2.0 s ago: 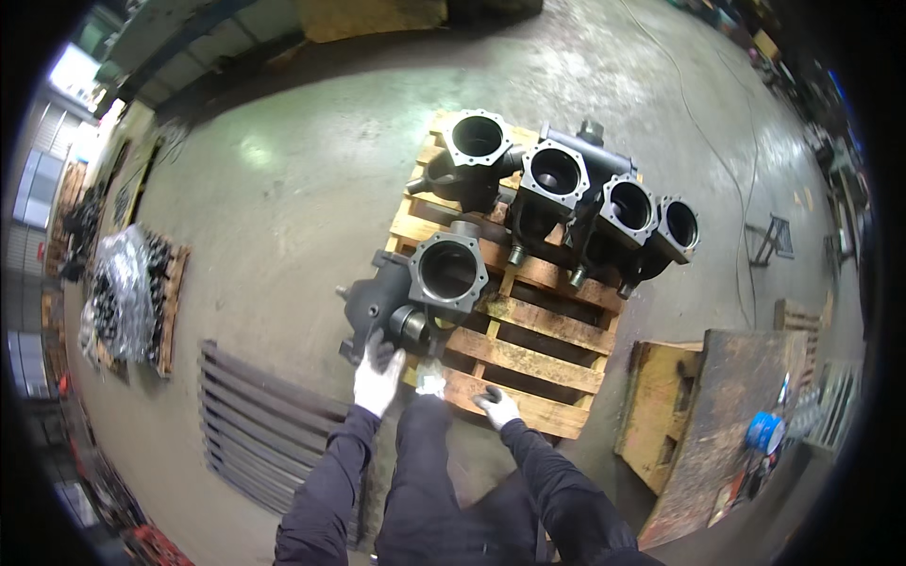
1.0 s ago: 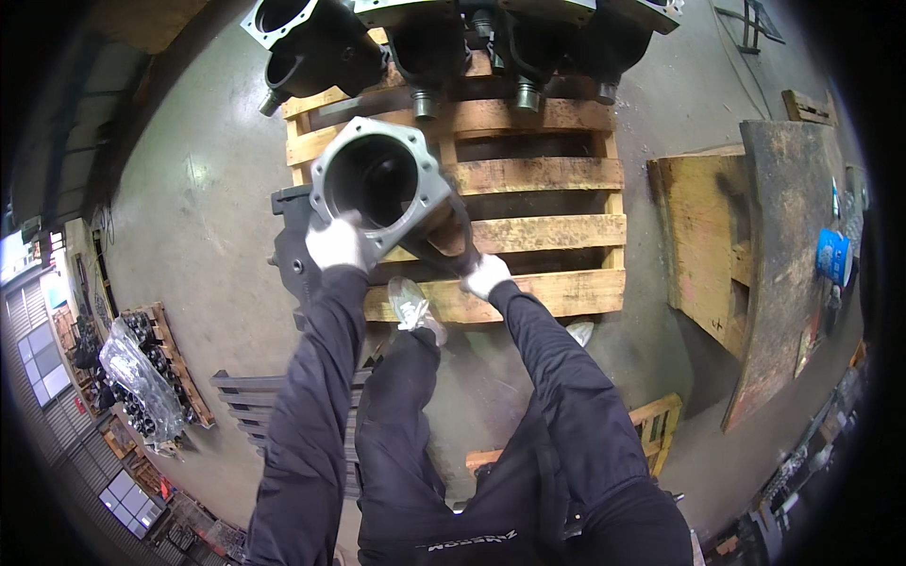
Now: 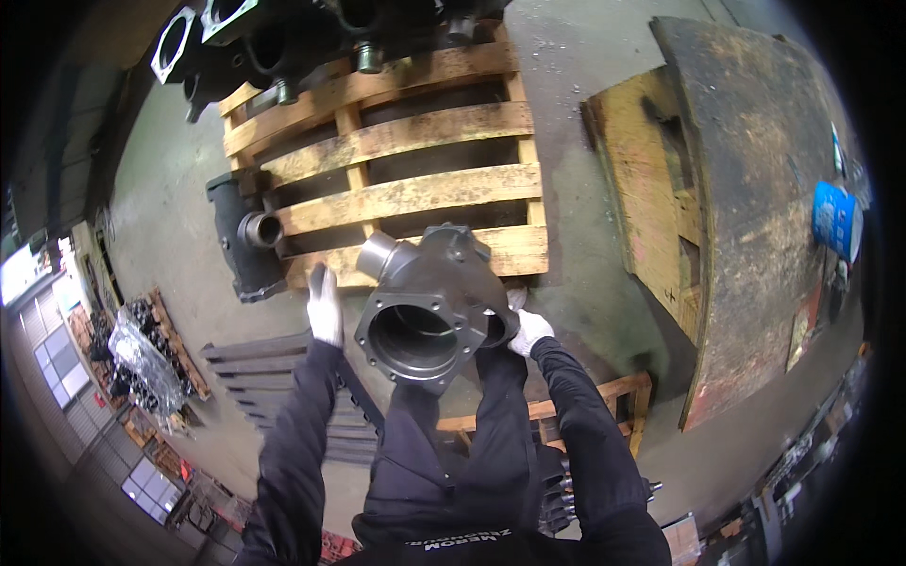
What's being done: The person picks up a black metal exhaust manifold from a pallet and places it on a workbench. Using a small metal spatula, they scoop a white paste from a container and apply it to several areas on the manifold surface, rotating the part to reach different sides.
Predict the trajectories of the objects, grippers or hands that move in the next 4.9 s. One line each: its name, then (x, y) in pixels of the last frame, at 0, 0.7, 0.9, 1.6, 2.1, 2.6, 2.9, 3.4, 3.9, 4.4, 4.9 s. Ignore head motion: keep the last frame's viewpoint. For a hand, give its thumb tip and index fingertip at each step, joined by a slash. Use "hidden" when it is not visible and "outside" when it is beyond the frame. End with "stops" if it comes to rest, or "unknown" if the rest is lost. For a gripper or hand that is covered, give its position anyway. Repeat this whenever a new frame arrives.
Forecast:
black metal exhaust manifold: (435, 301) (482, 432) (560, 494) (769, 412) (799, 366) (796, 372) (826, 399) (823, 398) (815, 411) (777, 407) (763, 417)
small metal spatula: hidden hidden (815, 325) (815, 325) (815, 325) (815, 325) (815, 325) (808, 330) (793, 385) (782, 386) (784, 375)
left hand: (337, 282)/(332, 271) (381, 353)/(383, 344) (447, 365)/(436, 337) (784, 289)/(761, 270) (813, 251)/(791, 238) (826, 238)/(803, 212) unknown
right hand: (507, 335)/(512, 319) (564, 456)/(579, 441) (605, 491)/(619, 477) (729, 434)/(733, 427) (743, 415)/(750, 396) (756, 420)/(762, 389) (811, 327)/(812, 316) (809, 324)/(809, 316) (783, 392)/(790, 380) (773, 395)/(776, 384) (776, 385)/(775, 374)

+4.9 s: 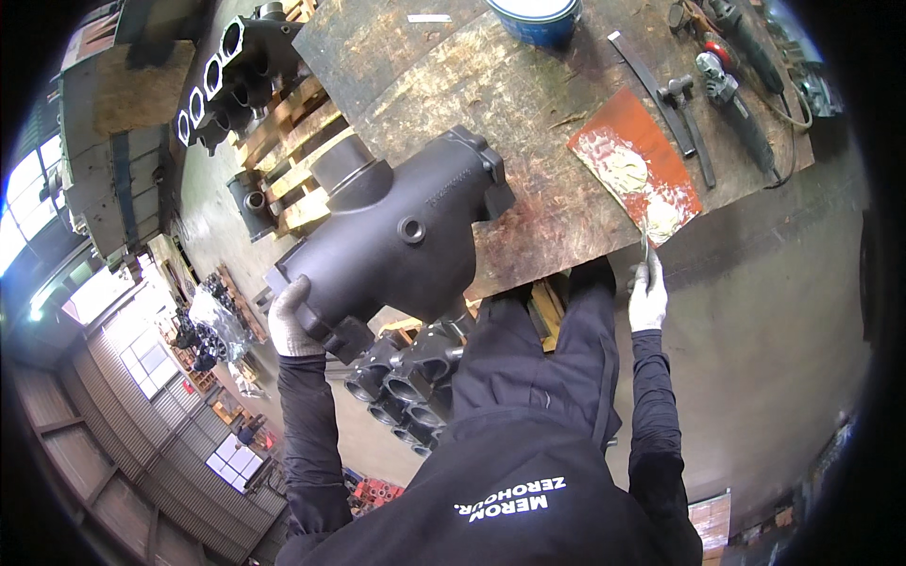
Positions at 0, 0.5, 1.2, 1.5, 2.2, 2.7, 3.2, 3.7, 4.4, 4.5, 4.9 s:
black metal exhaust manifold: (394, 243) (399, 231) (404, 221) (406, 223) (408, 227) stops
small metal spatula: (647, 249) (664, 267) (652, 256) (639, 256) (489, 200) (476, 211) (478, 202) (460, 227) (471, 218) (484, 202) (487, 208)
left hand: (300, 282)/(304, 275) (283, 260)/(290, 259) (269, 226)/(278, 230) (275, 228)/(279, 232) (284, 243)/(289, 241) (287, 247)/(295, 241) (287, 247)/(293, 245) (290, 242)/(296, 240) (293, 237)/(299, 236) (294, 236)/(299, 235) (290, 241)/(294, 243)
right hand: (641, 267)/(647, 253) (660, 276)/(669, 264) (642, 270)/(650, 256) (632, 267)/(641, 255) (501, 222)/(497, 205) (481, 233)/(477, 209) (479, 223)/(475, 204) (470, 247)/(462, 228) (475, 240)/(470, 215) (483, 227)/(478, 201) (490, 230)/(487, 214)

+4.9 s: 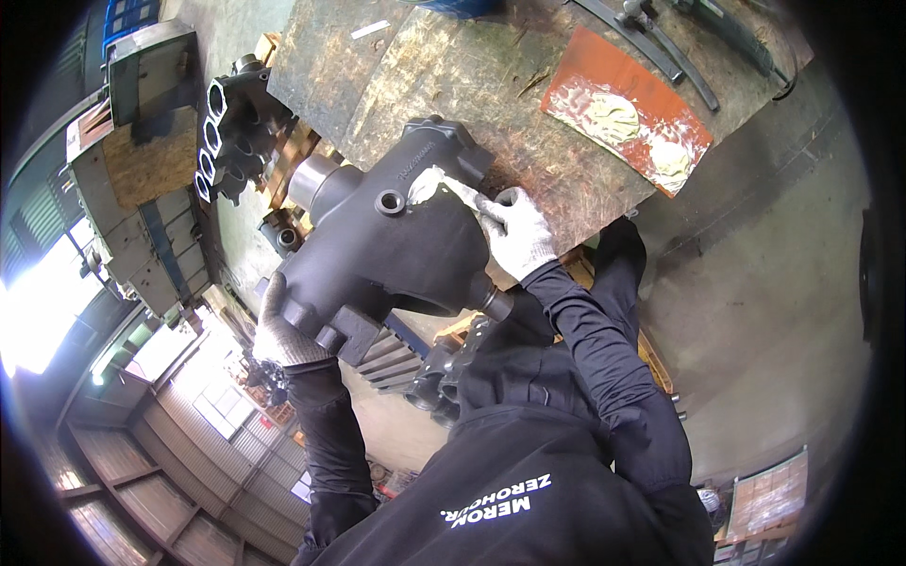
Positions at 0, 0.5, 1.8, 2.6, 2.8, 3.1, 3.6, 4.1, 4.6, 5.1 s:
small metal spatula: (471, 198) (450, 221) (669, 211) (531, 205) (464, 206) (457, 202) (458, 187) (455, 208) (448, 229) (454, 216)
right hand: (482, 220)/(475, 204) (464, 240)/(449, 225) (657, 223)/(665, 204) (547, 231)/(541, 214) (485, 227)/(476, 207) (470, 225)/(460, 204) (470, 207)/(464, 189) (463, 226)/(453, 208) (465, 243)/(450, 226) (468, 235)/(456, 216)

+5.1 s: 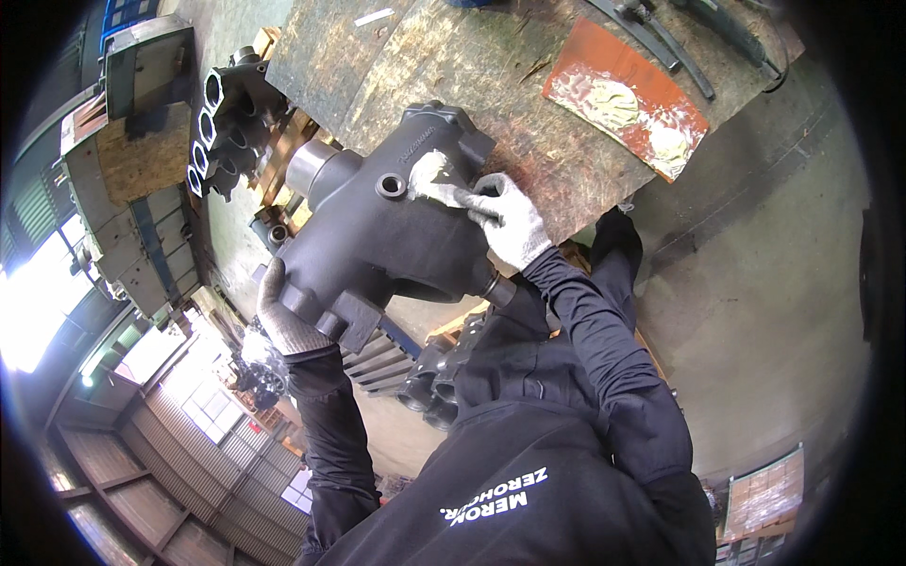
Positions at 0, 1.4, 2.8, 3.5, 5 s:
small metal spatula: (456, 197) (437, 218) (486, 189) (475, 197) (441, 251)
left hand: (275, 261)/(288, 257) (278, 273)/(285, 272) (280, 294)/(289, 288) (291, 310)/(304, 297) (351, 308)/(337, 289)
right hand: (470, 216)/(458, 196) (458, 227)/(443, 214) (499, 216)/(491, 190) (488, 222)/(479, 200) (457, 280)/(439, 248)

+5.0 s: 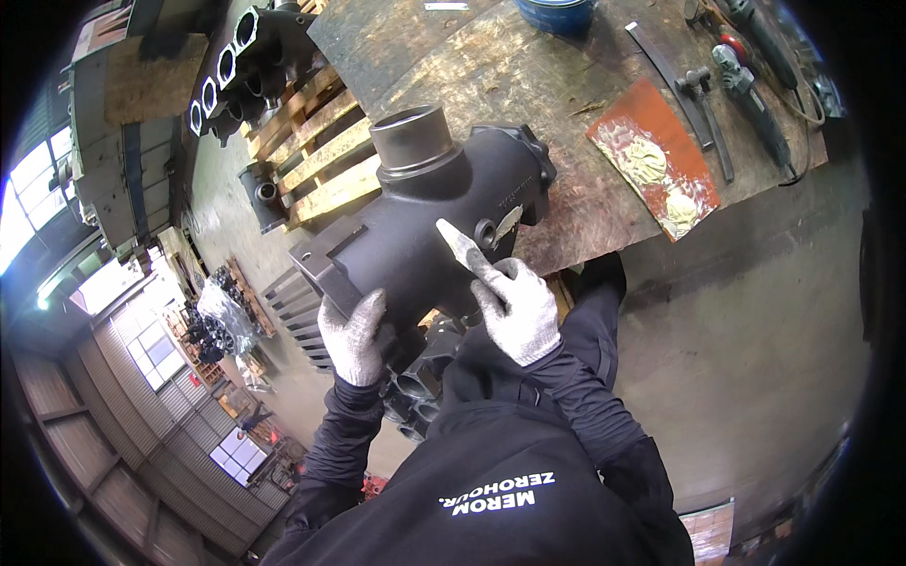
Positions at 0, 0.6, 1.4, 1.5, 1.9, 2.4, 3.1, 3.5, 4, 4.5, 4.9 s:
black metal exhaust manifold: (429, 226) (425, 235) (417, 240) (415, 240) (411, 234) (407, 234) (427, 227) (429, 234) (425, 234) (429, 239) (428, 241)
small metal spatula: (473, 259) (470, 281) (481, 282) (459, 267) (438, 286) (477, 277) (675, 252) (646, 263) (549, 202) (535, 184) (527, 184)
left hand: (375, 297)/(359, 273) (372, 299)/(360, 282) (362, 294)/(354, 278) (353, 288)/(353, 277) (342, 278)/(342, 269) (318, 281)/(340, 260) (305, 276)/(311, 257) (318, 272)/(328, 253) (351, 308)/(334, 283) (344, 313)/(337, 298) (353, 317)/(332, 301)
right hand: (480, 290)/(473, 257) (488, 274)/(462, 283) (493, 289)/(473, 285) (474, 304)/(466, 276) (453, 315)/(446, 289) (498, 302)/(493, 276) (663, 267)/(678, 257) (647, 273)/(645, 258) (554, 228)/(553, 205) (541, 205)/(538, 185) (537, 206)/(531, 184)

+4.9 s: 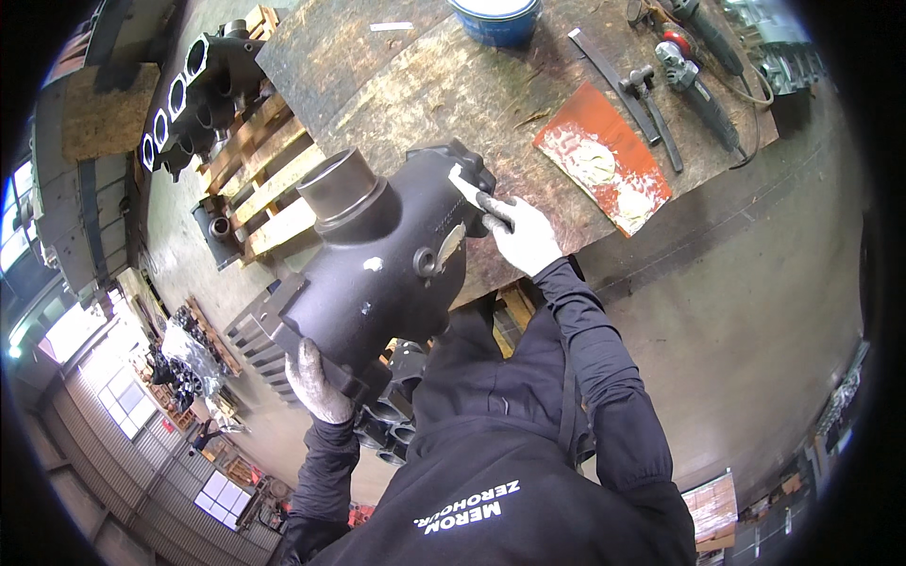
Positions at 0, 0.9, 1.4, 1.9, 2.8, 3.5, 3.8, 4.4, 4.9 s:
black metal exhaust manifold: (385, 265) (376, 267) (369, 263) (369, 266) (377, 271) (378, 282) (378, 285) (389, 280) (413, 284)
small metal spatula: (478, 198) (451, 232) (355, 317) (365, 316) (497, 185) (351, 268) (356, 267) (524, 130) (552, 192)
left hand: (319, 349)/(296, 334) (308, 342)/(312, 335) (309, 332)/(323, 323) (318, 332)/(328, 321) (347, 334)/(338, 304) (362, 348)/(357, 322) (366, 348)/(361, 320) (332, 305)/(324, 283) (381, 343)/(373, 312)
right hand: (490, 219)/(482, 198) (465, 259)/(451, 233) (391, 338)/(365, 314) (404, 339)/(377, 315) (473, 239)/(503, 201) (386, 280)/(380, 243) (382, 294)/(378, 249) (481, 178)/(510, 155) (516, 237)/(535, 213)

